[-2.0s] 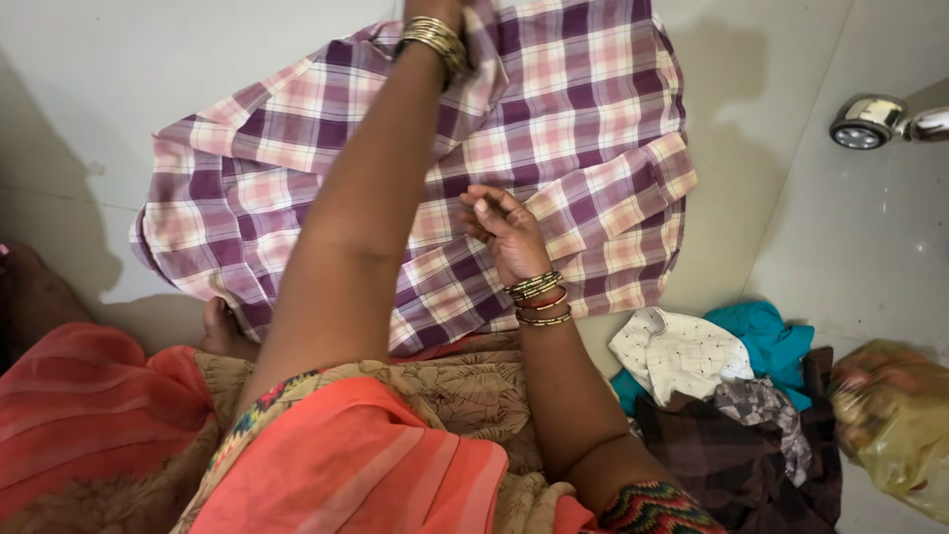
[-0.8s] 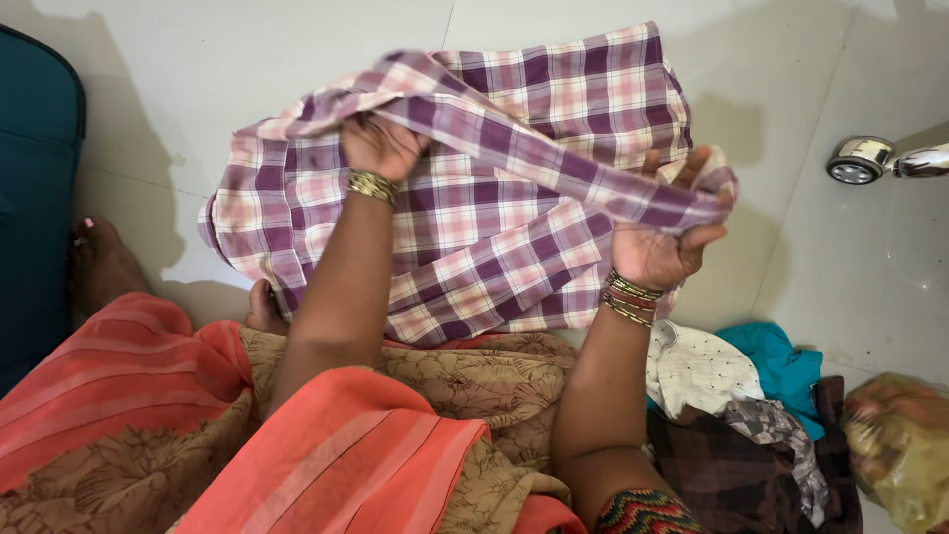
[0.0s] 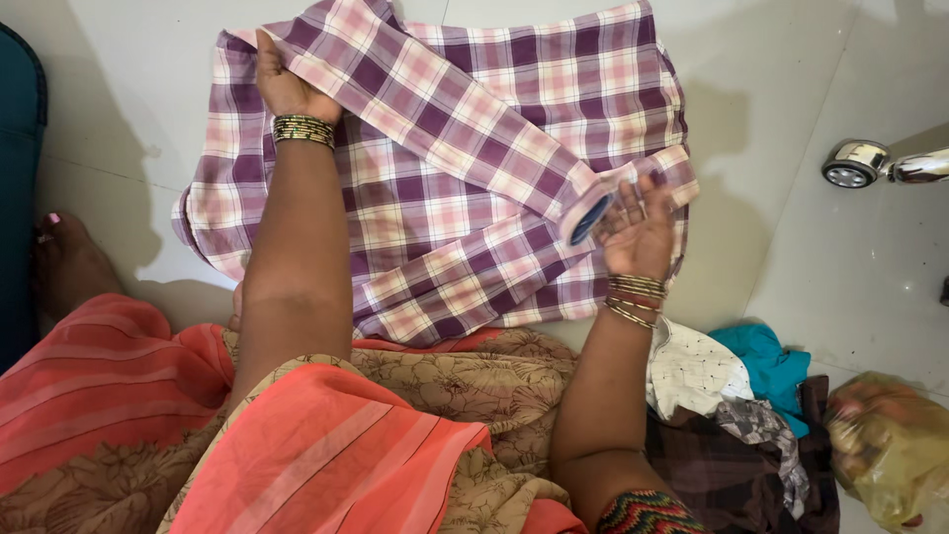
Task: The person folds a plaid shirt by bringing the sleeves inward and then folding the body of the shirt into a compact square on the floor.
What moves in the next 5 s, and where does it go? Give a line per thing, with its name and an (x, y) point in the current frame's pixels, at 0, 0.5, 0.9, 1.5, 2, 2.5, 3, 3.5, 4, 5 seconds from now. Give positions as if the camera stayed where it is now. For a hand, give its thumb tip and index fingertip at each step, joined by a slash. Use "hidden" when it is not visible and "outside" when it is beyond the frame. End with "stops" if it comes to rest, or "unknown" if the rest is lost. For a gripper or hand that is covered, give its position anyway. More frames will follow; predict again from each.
purple and pink plaid shirt: (442, 178) (442, 176) (439, 175) (434, 169) (431, 166) (433, 161) (429, 155) (433, 156) (429, 153) (430, 131)
left hand: (255, 31)/(294, 8) (276, 43)/(307, 21) (273, 57)/(305, 29) (267, 63)/(299, 31) (265, 64)/(295, 32) (260, 74)/(284, 41) (323, 10)/outside (340, 1)/(335, 3) (405, 111)/(361, 61) (446, 179)/(420, 125)
right hand: (655, 193)/(644, 182) (490, 254)/(511, 214) (610, 196)/(621, 194) (628, 194)/(642, 187) (641, 182)/(661, 151) (559, 198)/(613, 165) (548, 204)/(607, 170) (550, 204)/(614, 168) (544, 205)/(607, 168) (518, 200)/(568, 151)

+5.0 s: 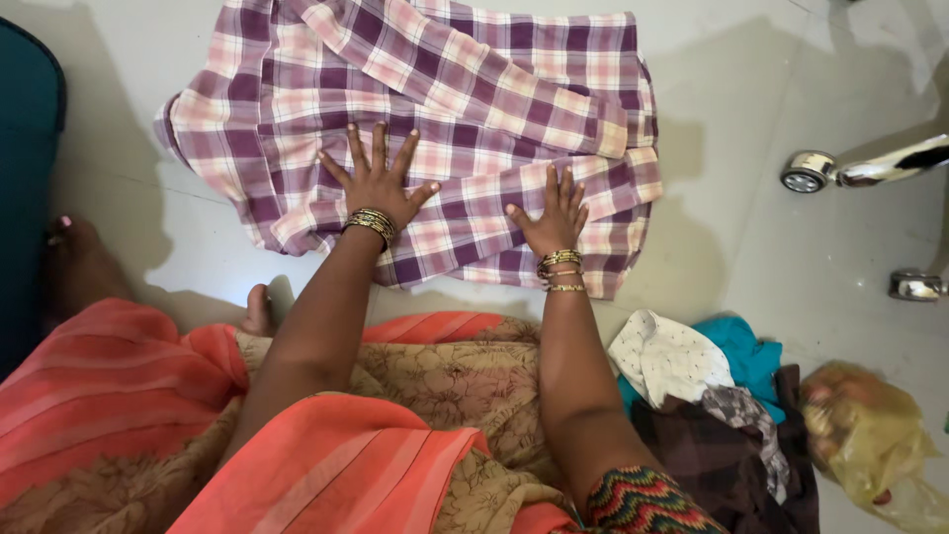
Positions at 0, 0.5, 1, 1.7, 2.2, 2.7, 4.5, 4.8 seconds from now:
purple and pink plaid shirt: (423, 141) (433, 139) (443, 148) (459, 164) (455, 146) (461, 142) (436, 164) (433, 158)
left hand: (438, 187)/(414, 135) (437, 267)/(416, 195) (410, 271)/(397, 248) (383, 283)/(374, 252) (358, 261)/(357, 248) (356, 263)/(356, 248) (424, 219)/(413, 172) (421, 216)/(411, 168)
right hand: (506, 210)/(554, 164) (542, 251)/(578, 196) (645, 268)/(654, 266) (641, 290)/(649, 285) (627, 296)/(632, 281) (625, 298)/(633, 288) (591, 193)/(603, 168) (455, 248)/(454, 201)

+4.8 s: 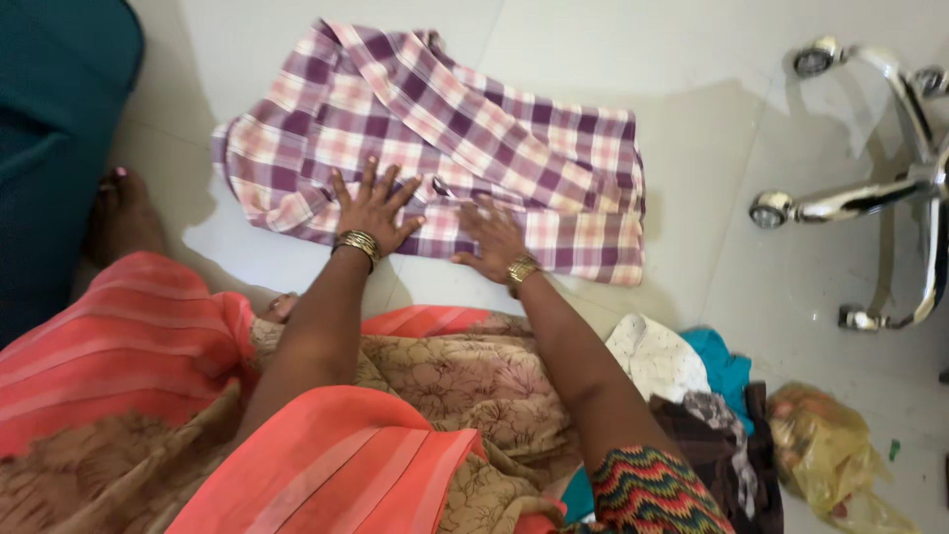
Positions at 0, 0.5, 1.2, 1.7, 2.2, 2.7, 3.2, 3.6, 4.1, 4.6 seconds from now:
purple and pink plaid shirt: (437, 171) (429, 173) (433, 193) (431, 193) (428, 195) (448, 212) (443, 194) (448, 188) (435, 204) (434, 193)
left hand: (422, 220)/(417, 177) (409, 245)/(404, 202) (318, 61)/(328, 79) (331, 42)/(349, 54) (302, 64)/(316, 63) (264, 63)/(260, 61) (349, 93)/(346, 47) (327, 70)/(335, 69) (362, 169)/(359, 150) (419, 171)/(402, 134)
right hand: (449, 255)/(451, 213) (534, 284)/(552, 234) (539, 181)/(569, 163) (538, 187)/(570, 168) (538, 192)/(570, 173) (585, 202)/(609, 189) (594, 151)/(596, 114) (633, 147)/(630, 141) (629, 219)/(637, 212) (505, 186)/(534, 160)

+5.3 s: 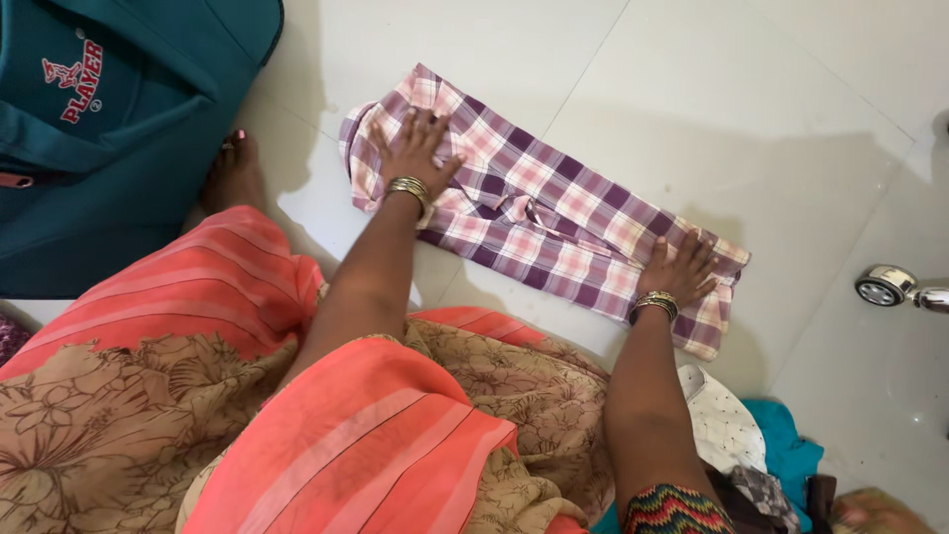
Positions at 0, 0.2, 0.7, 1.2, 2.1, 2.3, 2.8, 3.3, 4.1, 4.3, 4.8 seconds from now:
purple and pink plaid shirt: (534, 212) (533, 210) (529, 216) (532, 216) (540, 213) (528, 210) (505, 198) (519, 187) (521, 219) (525, 228) (525, 228)
left hand: (464, 156)/(445, 116) (445, 149)/(424, 108) (449, 217)/(439, 201) (447, 193)/(447, 186) (468, 198)/(472, 189) (463, 190)/(463, 177) (461, 183)/(464, 164) (461, 168)/(469, 148) (402, 175)/(397, 160) (330, 191)/(312, 175) (331, 228)/(263, 139)
right hand: (661, 237)/(698, 230) (658, 236)/(695, 226) (651, 234)/(687, 225) (648, 239)/(685, 230) (652, 228)/(688, 215) (637, 231)/(667, 214) (718, 280)/(723, 278) (577, 254)/(597, 228) (610, 294)/(649, 273) (616, 286)/(642, 270) (643, 427)/(607, 394)

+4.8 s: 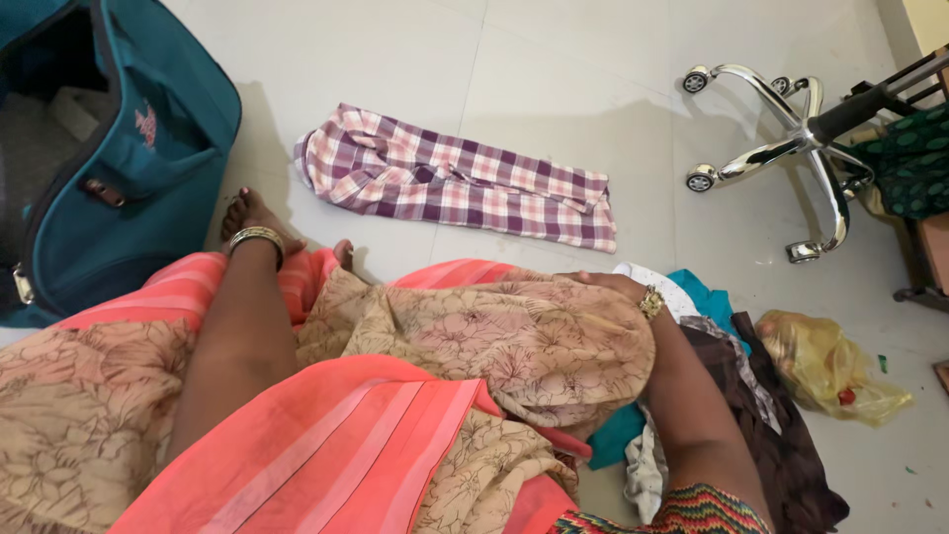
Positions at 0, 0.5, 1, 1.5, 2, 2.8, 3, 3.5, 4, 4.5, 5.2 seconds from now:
purple and pink plaid shirt: (457, 181) (457, 181) (457, 181) (457, 181) (457, 181) (456, 182) (453, 174) (446, 174) (444, 191) (437, 182) (437, 190)
left hand: (305, 246)/(240, 186) (353, 255)/(325, 207) (432, 350)/(432, 327) (431, 262)/(422, 249) (467, 290)/(460, 283) (424, 184)/(414, 175) (432, 190)/(429, 165) (427, 200)/(427, 168) (413, 156)/(397, 138) (444, 204)/(435, 176) (410, 156)/(407, 156)
right hand: (577, 277)/(551, 282) (631, 300)/(590, 293) (640, 293)/(591, 283) (620, 297)/(579, 283) (589, 338)/(559, 323) (596, 228)/(592, 220) (507, 183)/(506, 177) (471, 193)/(488, 169) (518, 221)/(539, 203) (446, 204)/(450, 189) (543, 216)/(566, 208)

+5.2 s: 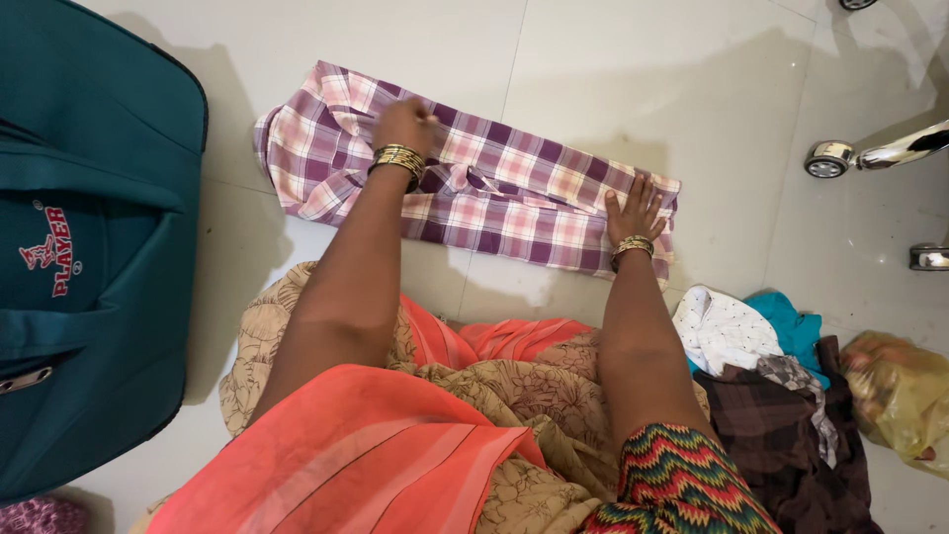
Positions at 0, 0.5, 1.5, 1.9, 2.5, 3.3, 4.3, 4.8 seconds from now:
left hand: (430, 127)/(426, 123) (453, 174)/(435, 172) (342, 191)/(323, 186) (346, 165)/(324, 163) (352, 135)/(355, 143) (457, 183)/(450, 156) (469, 167)/(466, 133) (465, 163)/(463, 129)
right hand: (608, 192)/(642, 176) (610, 196)/(644, 180) (609, 194)/(641, 179) (609, 194)/(641, 179) (613, 196)/(644, 180) (610, 190)/(643, 174) (610, 191)/(642, 172) (537, 159)/(572, 129)

